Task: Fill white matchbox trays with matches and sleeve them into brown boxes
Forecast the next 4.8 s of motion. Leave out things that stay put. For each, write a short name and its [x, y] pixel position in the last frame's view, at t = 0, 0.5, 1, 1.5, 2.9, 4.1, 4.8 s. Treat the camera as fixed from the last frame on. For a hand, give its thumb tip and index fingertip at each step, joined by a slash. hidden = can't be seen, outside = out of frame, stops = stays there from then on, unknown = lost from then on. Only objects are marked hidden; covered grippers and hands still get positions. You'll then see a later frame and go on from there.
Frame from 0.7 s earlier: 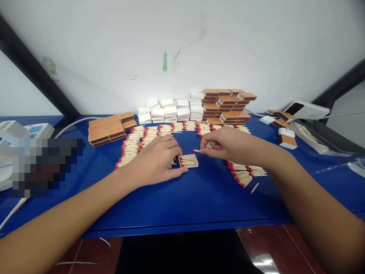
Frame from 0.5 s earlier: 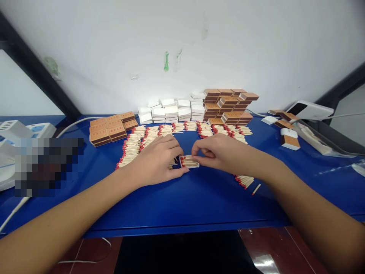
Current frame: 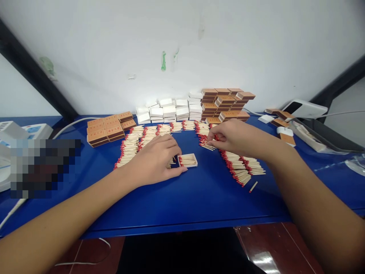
right hand: [209, 142]/[212, 146] [209, 150]/[216, 153] [205, 150]/[213, 153] [206, 150]/[210, 153] [208, 147]/[209, 150] stops

